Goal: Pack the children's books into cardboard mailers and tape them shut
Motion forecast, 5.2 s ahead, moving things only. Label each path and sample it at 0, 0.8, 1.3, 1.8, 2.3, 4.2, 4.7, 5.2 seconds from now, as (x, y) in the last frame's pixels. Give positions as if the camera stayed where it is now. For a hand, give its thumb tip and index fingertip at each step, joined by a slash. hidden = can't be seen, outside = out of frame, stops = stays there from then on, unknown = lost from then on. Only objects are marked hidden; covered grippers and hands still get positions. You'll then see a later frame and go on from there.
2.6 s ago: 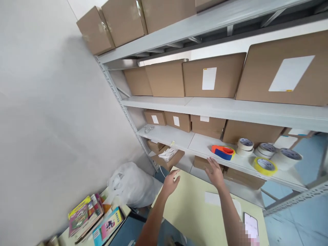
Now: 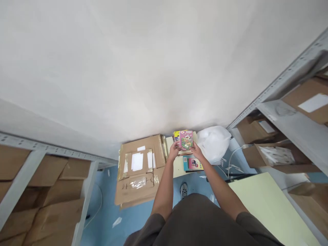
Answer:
small pink children's book: (186, 140) outside outside outside outside (281, 214) (265, 178) (268, 177)
left hand: (182, 146)/(181, 142) (289, 209)/(289, 193) outside outside outside (277, 220)/(272, 210) (261, 185)/(260, 177) (276, 188)/(273, 182)

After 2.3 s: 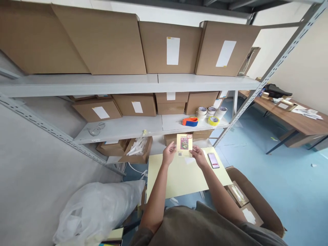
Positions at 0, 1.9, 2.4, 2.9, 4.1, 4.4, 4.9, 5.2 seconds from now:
orange and blue tape dispenser: (190, 122) (190, 122) (190, 122) (190, 122) (189, 121) (191, 125) (197, 155) (206, 169)
small pink children's book: (184, 144) (176, 168) (157, 164) stops
left hand: (178, 148)/(175, 142) (177, 174)/(174, 171) (158, 172)/(154, 167) (158, 166)/(156, 164) (189, 140)/(186, 137) (181, 146)/(179, 142) (180, 159)/(179, 156) (180, 167)/(179, 164)
right hand: (190, 150)/(188, 146) (179, 172)/(179, 173) (159, 169)/(158, 167) (172, 162)/(172, 158) (191, 125)/(190, 122) (192, 129)/(191, 127) (198, 161)/(197, 160) (206, 172)/(205, 172)

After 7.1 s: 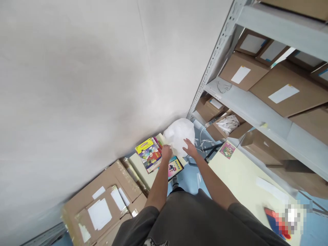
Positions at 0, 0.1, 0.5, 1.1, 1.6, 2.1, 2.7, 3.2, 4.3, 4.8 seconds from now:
small pink children's book: (228, 150) (228, 150) (228, 150) (228, 150) (228, 150) (228, 150) (228, 150) (228, 150) (236, 168) (233, 169)
white foam wrapping sheet: hidden hidden (174, 143) (274, 170) (311, 201) (261, 176) (256, 180) (257, 177) (257, 177) (257, 182)
left hand: (170, 150)/(172, 148) (169, 148)/(172, 147) (167, 145)/(166, 139) (228, 147)/(223, 145) (244, 160)/(237, 159) (229, 156)/(227, 152) (226, 177)/(229, 171) (223, 159)/(222, 153) (226, 168)/(227, 166) (226, 167)/(224, 162)
right hand: (183, 148)/(183, 139) (182, 149)/(182, 140) (182, 145)/(178, 143) (260, 169)/(257, 171) (281, 193)/(277, 196) (255, 183)/(253, 184) (252, 190)/(256, 186) (238, 176)/(239, 170) (236, 172)/(234, 175) (229, 179)/(231, 172)

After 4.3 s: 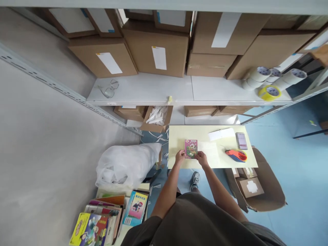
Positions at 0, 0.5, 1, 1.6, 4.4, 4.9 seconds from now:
small pink children's book: (191, 148) (192, 148) (192, 149) (205, 147) (205, 147) (189, 146)
white foam wrapping sheet: (202, 151) (206, 151) (208, 151) (209, 147) (208, 149) (190, 147)
left hand: (186, 154)/(185, 151) (187, 152)/(184, 148) (190, 150)/(190, 149) (205, 153)/(205, 147) (207, 152)/(207, 149) (189, 151)/(186, 145)
right hand: (193, 152)/(195, 153) (195, 159)/(193, 151) (194, 156)/(192, 150) (204, 147)/(203, 151) unknown

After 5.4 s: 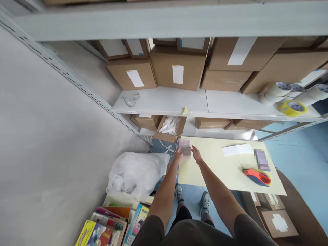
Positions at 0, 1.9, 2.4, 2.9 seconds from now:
small pink children's book: (185, 147) (192, 161) stops
white foam wrapping sheet: (185, 148) (192, 161) stops
left hand: (183, 153)/(183, 147) outside outside outside
right hand: (190, 148)/(190, 146) outside unknown

